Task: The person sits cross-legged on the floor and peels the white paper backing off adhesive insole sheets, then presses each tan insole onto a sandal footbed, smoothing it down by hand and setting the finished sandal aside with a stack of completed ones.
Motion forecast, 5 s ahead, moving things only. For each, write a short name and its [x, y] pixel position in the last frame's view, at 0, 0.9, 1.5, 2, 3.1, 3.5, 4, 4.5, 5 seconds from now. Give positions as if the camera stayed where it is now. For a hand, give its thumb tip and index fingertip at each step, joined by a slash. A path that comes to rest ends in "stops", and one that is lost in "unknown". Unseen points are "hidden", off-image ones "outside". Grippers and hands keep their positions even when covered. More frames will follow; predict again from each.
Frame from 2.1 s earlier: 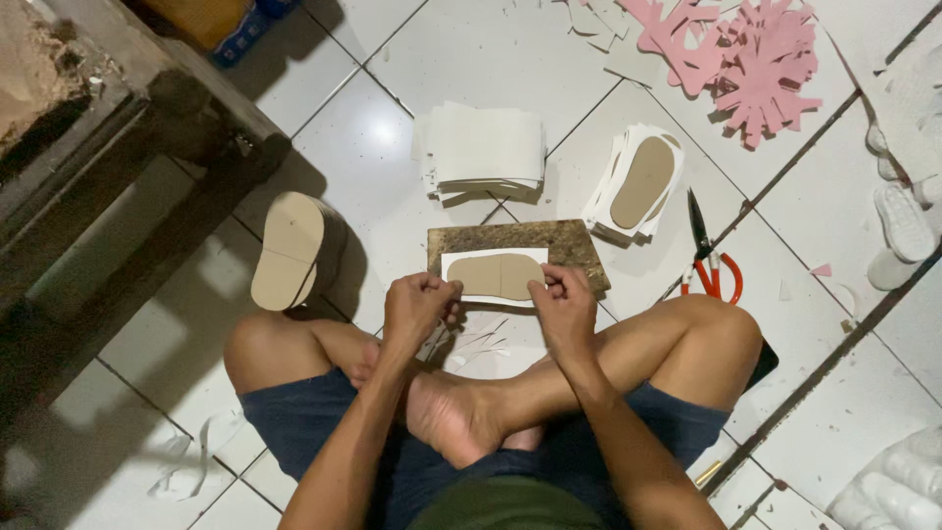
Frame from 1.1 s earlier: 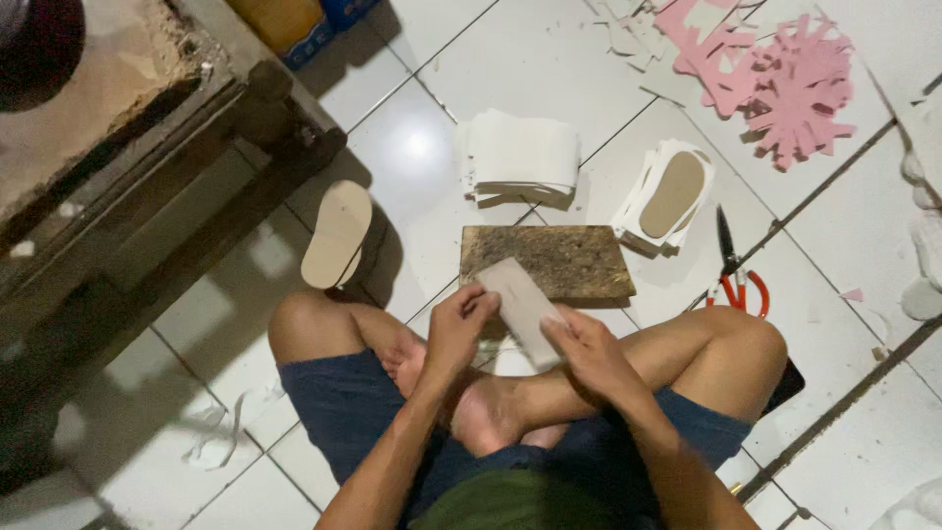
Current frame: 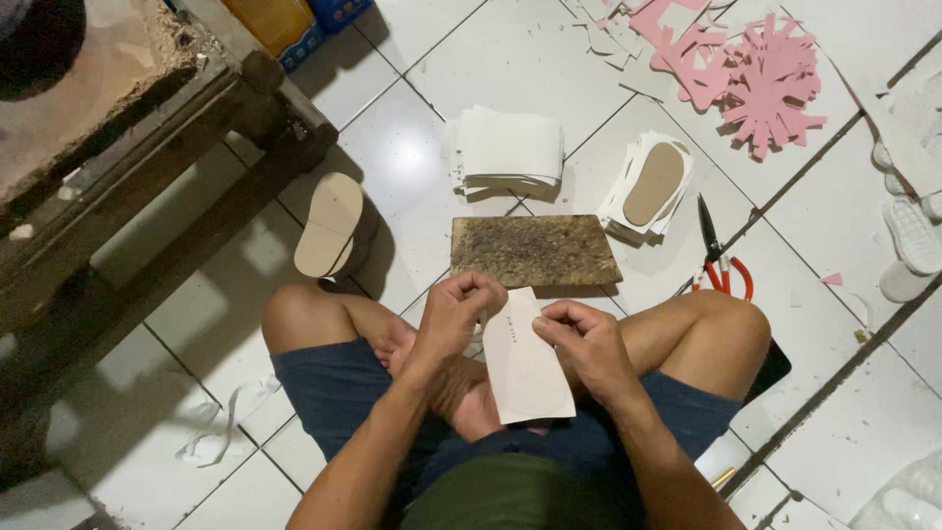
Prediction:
tan insole: hidden hidden hidden hidden hidden hidden [532, 309] [520, 287] [543, 296]
white rectangular sheet: [525, 356] [506, 267] [546, 262] [529, 267] [521, 289] [546, 260] [532, 308] [519, 288] [542, 294]
left hand: [495, 290]/[498, 295] [489, 315]/[510, 277] [464, 335]/[488, 302] [493, 327]/[503, 281] [489, 302]/[498, 303] [518, 328]/[526, 328] [508, 306]/[512, 290] [498, 295]/[498, 279] [519, 309]/[522, 281]
right hand: [539, 326]/[535, 322] [533, 271]/[537, 254] [473, 298]/[467, 244] [606, 192]/[559, 184] [559, 307]/[554, 304] [571, 294]/[563, 290] [586, 301]/[594, 268] [556, 320]/[548, 307] [560, 323]/[558, 304]

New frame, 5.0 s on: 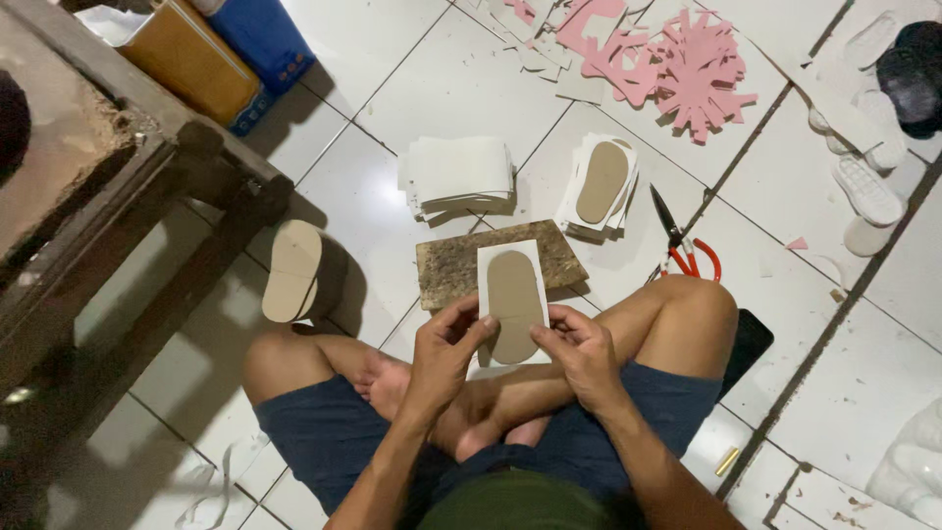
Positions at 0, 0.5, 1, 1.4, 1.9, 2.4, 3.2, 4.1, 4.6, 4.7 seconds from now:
tan insole: [514, 306] [608, 183] stops
white rectangular sheet: [514, 305] [608, 184] stops
tan insole: [291, 271] [291, 271] [304, 254] [381, 304] [438, 334] [490, 268] [488, 266] [489, 261] hidden hidden
white rectangular sheet: [461, 169] [461, 169] [455, 170] [498, 123] [484, 263] [486, 267] [486, 267] [486, 263] [529, 315] [530, 330]
left hand: [491, 322]/[491, 295] [402, 288]/[384, 263] [331, 262]/[282, 235] [387, 281]/[372, 261] [420, 301]/[421, 295] [457, 289]/[456, 302] [457, 286]/[456, 298] [488, 300]/[497, 254] [517, 332]/[518, 310] [505, 312]/[503, 301]
right hand: [536, 330]/[532, 312] [605, 222]/[648, 194] [459, 206]/[454, 176] [509, 125]/[503, 125] [490, 315]/[486, 296] [531, 274]/[532, 250] [527, 279]/[531, 246] [559, 278]/[560, 260] [553, 284]/[549, 279] [550, 293]/[547, 291]

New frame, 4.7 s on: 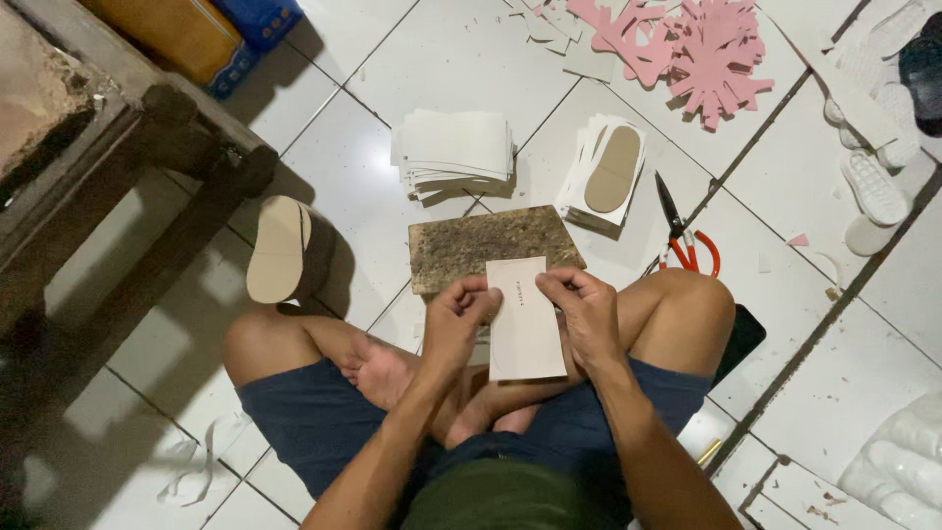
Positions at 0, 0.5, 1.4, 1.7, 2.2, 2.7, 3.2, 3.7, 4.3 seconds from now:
white rectangular sheet: [523, 318] [523, 340] [484, 305] [488, 308] [500, 349] [484, 320] [490, 305] [474, 261] [509, 248]
left hand: [498, 298]/[496, 287] [486, 300]/[492, 297] [418, 268]/[420, 268] [413, 276]/[421, 282] [497, 332]/[488, 286] [477, 365]/[498, 335] [462, 301]/[446, 279] [458, 315]/[470, 268] [435, 339]/[457, 293]
right hand: [545, 280]/[541, 278] [550, 296]/[545, 294] [535, 337]/[525, 324] [545, 324]/[537, 311] [535, 328]/[526, 308] [535, 346]/[530, 338] [529, 317]/[534, 288] [503, 262]/[504, 249] [451, 287]/[441, 235]

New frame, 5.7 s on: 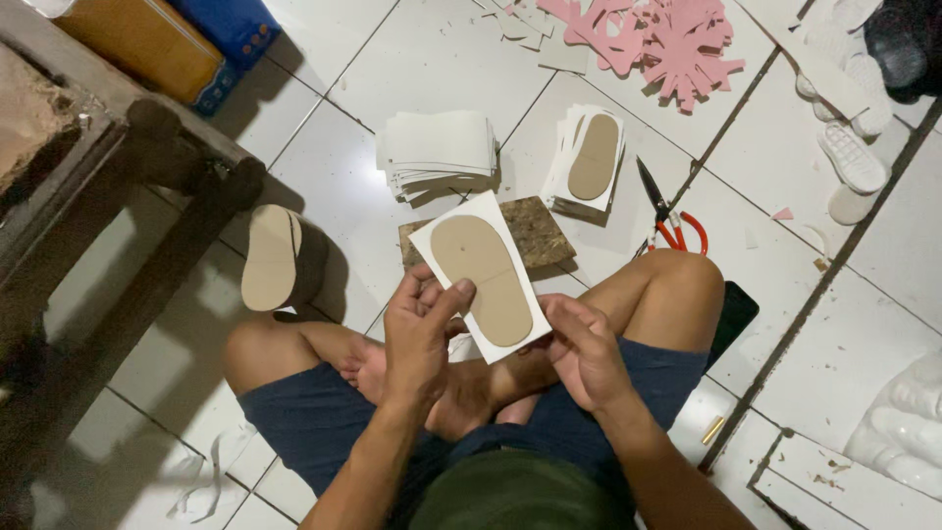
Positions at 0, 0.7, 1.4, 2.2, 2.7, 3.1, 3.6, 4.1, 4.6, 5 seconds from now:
tan insole: [481, 280] [481, 283] [527, 327] [516, 352] [639, 196] [589, 157] stops
white rectangular sheet: [480, 277] [481, 280] [525, 322] [514, 346] [643, 195] [589, 159] stops
tan insole: [269, 258] [269, 258] [269, 258] [269, 258] [269, 258] [277, 237] [283, 242] [410, 266] [431, 305] [485, 257]
white rectangular sheet: [439, 144] [439, 144] [439, 144] [439, 144] [439, 144] [439, 144] [439, 148] [456, 204] [478, 247] [478, 247]
left hand: [463, 286]/[453, 267] [479, 310]/[462, 284] [525, 359]/[520, 324] [493, 320]/[491, 293] [445, 283]/[423, 241] [293, 234]/[260, 213] [295, 246]/[260, 226] [411, 223]/[421, 201] [403, 270]/[405, 267] [446, 267]/[445, 276]
right hand: [555, 308]/[529, 306] [537, 340]/[529, 316] [572, 322]/[565, 307] [560, 345]/[559, 335] [665, 221]/[661, 221] [570, 180]/[590, 154] [469, 169]/[470, 157] [506, 202]/[497, 192] [491, 292]/[482, 274] [529, 264]/[535, 245]

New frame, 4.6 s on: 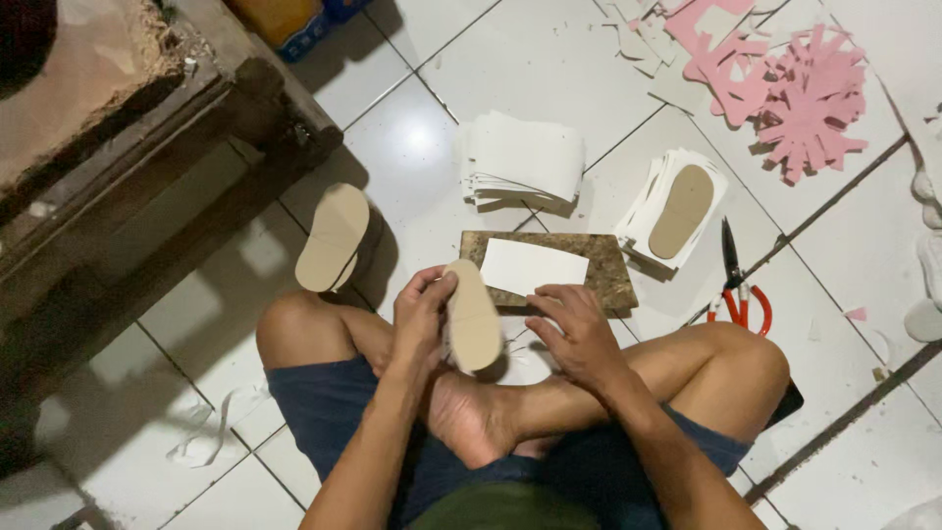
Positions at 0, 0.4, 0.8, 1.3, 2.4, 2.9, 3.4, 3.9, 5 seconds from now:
tan insole: [471, 315] [537, 278] [534, 278] [533, 274] hidden hidden [581, 322] [575, 334] [530, 278]
white rectangular sheet: [534, 268] [534, 268] [533, 277] [531, 274] [547, 370] [564, 305] [550, 317] [522, 278] [522, 278]
left hand: [450, 271]/[452, 266] [494, 277]/[489, 286] [494, 275]/[486, 286] [491, 273]/[472, 291] [513, 326]/[517, 318] [512, 320]/[511, 295] [522, 314]/[530, 297] [539, 343]/[537, 310] [489, 285]/[481, 294]
right hand: [536, 318]/[532, 297] [578, 295]/[588, 276] [572, 299]/[581, 282] [557, 299]/[593, 258] [574, 326]/[569, 325] [574, 335]/[576, 310] [570, 320]/[583, 296] [556, 356]/[553, 324] [573, 291]/[580, 274]

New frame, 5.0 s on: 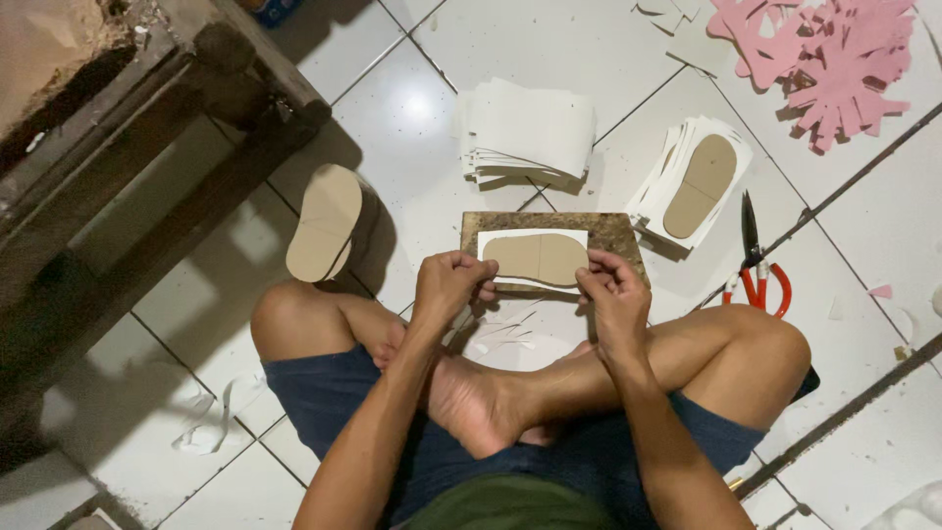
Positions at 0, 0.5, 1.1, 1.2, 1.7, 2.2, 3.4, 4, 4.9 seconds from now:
white rectangular sheet: [533, 258] [532, 257] [527, 259] [527, 265] [554, 358] [564, 358] [557, 402] [539, 372] [562, 321]
left hand: [493, 266]/[485, 275] [489, 266]/[482, 279] [529, 329]/[517, 341] [526, 323]/[521, 323] [516, 314]/[519, 310] [543, 358]/[538, 309] [518, 320]/[524, 309] [510, 308]/[513, 291] [554, 365]/[551, 313]
right hand: [581, 271]/[588, 253] [567, 276]/[578, 255] [534, 301]/[537, 245] [546, 301]/[544, 257] [581, 311]/[576, 306] [590, 306]/[585, 301] [569, 354]/[571, 351] [561, 370]/[558, 348] [579, 336]/[588, 317]

